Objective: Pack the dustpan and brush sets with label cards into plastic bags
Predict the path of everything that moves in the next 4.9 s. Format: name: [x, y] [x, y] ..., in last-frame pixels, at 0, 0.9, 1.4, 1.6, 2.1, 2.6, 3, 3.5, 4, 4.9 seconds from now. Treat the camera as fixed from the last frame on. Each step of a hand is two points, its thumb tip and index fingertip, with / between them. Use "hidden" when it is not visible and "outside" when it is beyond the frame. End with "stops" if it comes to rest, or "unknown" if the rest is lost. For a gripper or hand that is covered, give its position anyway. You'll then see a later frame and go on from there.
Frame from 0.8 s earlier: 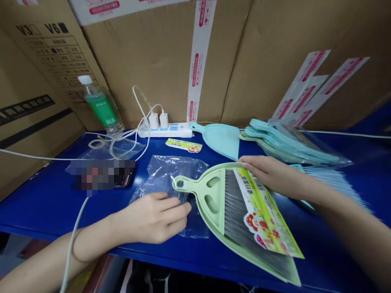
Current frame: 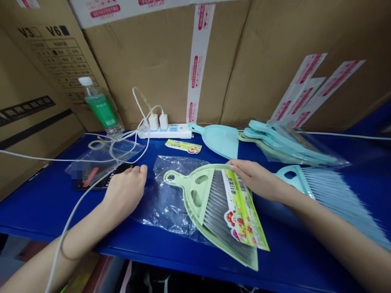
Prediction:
green dustpan and brush set: [213, 205] [206, 211] [200, 205] [197, 201] [188, 195] [186, 202] [187, 202] [196, 196] [204, 188] [200, 185]
yellow label card: [243, 209] [228, 216] [221, 206] [217, 201] [207, 195] [205, 206] [205, 206] [207, 207] [207, 201] [200, 199]
clear plastic bag: [173, 198] [178, 204] [180, 206] [183, 205] [197, 204] [198, 214] [199, 215] [207, 215] [208, 205] [203, 204]
left hand: [135, 175]/[141, 181] [160, 177]/[155, 189] [154, 176]/[149, 189] [150, 175]/[146, 187] [144, 171]/[140, 181] [147, 166]/[143, 174] [166, 184]/[167, 185] [175, 215]/[182, 224] [165, 187]/[173, 193] [181, 212]/[188, 208]
right hand: [228, 165]/[228, 177] [220, 165]/[218, 168] [219, 165]/[212, 164] [218, 168]/[213, 164] [219, 178]/[209, 165] [229, 191]/[219, 181] [224, 181]/[219, 181] [239, 192]/[219, 178] [248, 217]/[218, 179] [229, 210]/[206, 197]

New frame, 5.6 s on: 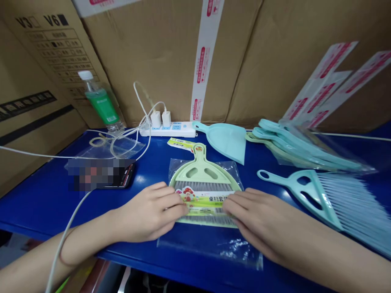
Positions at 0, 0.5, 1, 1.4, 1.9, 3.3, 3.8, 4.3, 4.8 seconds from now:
green dustpan and brush set: [203, 190] [201, 189] [202, 186] [202, 187] [203, 184] [204, 182] [204, 180] [202, 184] [203, 187]
yellow label card: [205, 200] [201, 202] [201, 200] [201, 200] [205, 194] [205, 190] [203, 191] [202, 195] [203, 198]
clear plastic bag: [207, 210] [205, 209] [206, 207] [205, 207] [207, 202] [205, 187] [205, 186] [203, 189] [204, 192]
left hand: [179, 213]/[188, 212] [180, 209]/[186, 213] [174, 214]/[178, 220] [171, 214]/[175, 219] [154, 214]/[174, 218] [177, 195]/[172, 204] [175, 187]/[176, 192] [176, 193]/[173, 202] [176, 195]/[175, 204]
right hand: [237, 215]/[227, 222] [226, 213]/[222, 220] [224, 221]/[223, 224] [232, 217]/[229, 225] unknown

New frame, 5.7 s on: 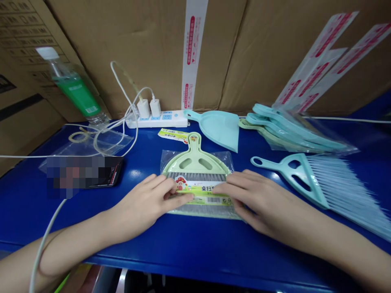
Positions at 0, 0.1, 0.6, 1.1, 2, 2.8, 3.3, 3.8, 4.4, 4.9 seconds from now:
left hand: [164, 193]/[193, 197] [164, 194]/[194, 197] [164, 193]/[194, 197] [167, 194]/[192, 196] [146, 185]/[168, 198] [166, 204]/[172, 205] [171, 203]/[188, 198] [153, 192]/[175, 195] [144, 185]/[157, 197] [154, 192]/[161, 196]
right hand: [234, 194]/[215, 199] [229, 197]/[208, 200] [219, 201]/[195, 204] [221, 201]/[199, 204] [243, 195]/[224, 210] [228, 201]/[223, 210] [211, 207]/[194, 200] [226, 199]/[212, 208] [234, 196]/[236, 207] [226, 196]/[233, 213]

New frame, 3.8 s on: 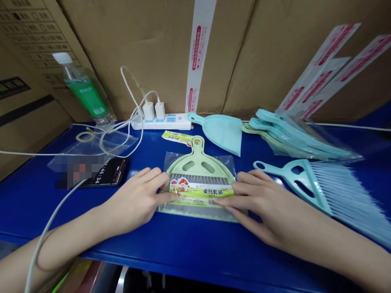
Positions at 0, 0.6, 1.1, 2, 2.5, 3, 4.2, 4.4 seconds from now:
left hand: [157, 191]/[178, 196] [148, 184]/[161, 197] [158, 191]/[165, 197] [157, 194]/[177, 196] [146, 190]/[166, 199] [150, 190]/[160, 201] [167, 200]/[185, 196] [166, 198]/[184, 195]
right hand: [229, 201]/[215, 210] [237, 198]/[238, 210] [228, 198]/[235, 216] [217, 208]/[202, 204] [230, 207]/[216, 212] unknown

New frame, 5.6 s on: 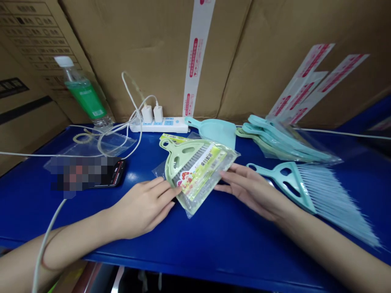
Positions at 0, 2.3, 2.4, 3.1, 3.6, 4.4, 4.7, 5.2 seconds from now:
green dustpan and brush set: [194, 165] hidden hidden [312, 134] stops
yellow label card: [200, 170] hidden hidden [323, 128] [323, 128] hidden hidden hidden
clear plastic bag: [197, 170] hidden hidden [319, 135] stops
light blue dustpan: [218, 132] [218, 132] [218, 132] [221, 134] [222, 146] [231, 187] [225, 185] [228, 188]
light blue hand brush: [307, 187] [307, 187] [307, 187] [313, 196] [313, 198] [230, 189] [221, 185] [221, 188]
left hand: [173, 201]/[181, 192] [168, 191]/[180, 188] [169, 188]/[181, 185] [208, 151]/[220, 138] [209, 161]/[211, 164] [171, 169]/[177, 162] [173, 173]/[177, 161] [178, 167]/[180, 169]

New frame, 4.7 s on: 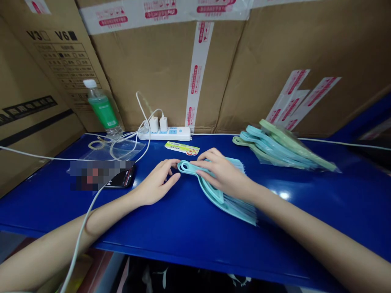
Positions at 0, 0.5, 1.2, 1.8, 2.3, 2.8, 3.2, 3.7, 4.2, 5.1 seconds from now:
light blue dustpan: [224, 186] [226, 188] [220, 199] [222, 202] [222, 202] [217, 204] [211, 202] [203, 209] [199, 210] [210, 208]
light blue hand brush: [220, 186] [220, 188] [215, 198] [217, 201] [217, 201] [210, 201] [207, 202] [199, 206] [197, 206] [205, 205]
yellow label card: [182, 148] [182, 148] [182, 148] [182, 148] [182, 148] [182, 148] [182, 148] [182, 148] [193, 158] [231, 191]
left hand: [179, 174]/[182, 165] [183, 170]/[184, 172] [188, 182]/[191, 184] [189, 183]/[195, 184] [188, 184]/[193, 183] [183, 186]/[189, 185] [180, 185]/[184, 184] [177, 192]/[177, 199] [175, 193]/[172, 201] [181, 193]/[173, 203]
right hand: [198, 171]/[188, 165] [205, 194]/[189, 174] [197, 207]/[182, 179] [196, 206]/[181, 181] [198, 203]/[183, 181] [201, 223]/[184, 188] [219, 232]/[194, 189] [198, 162]/[194, 152] unknown

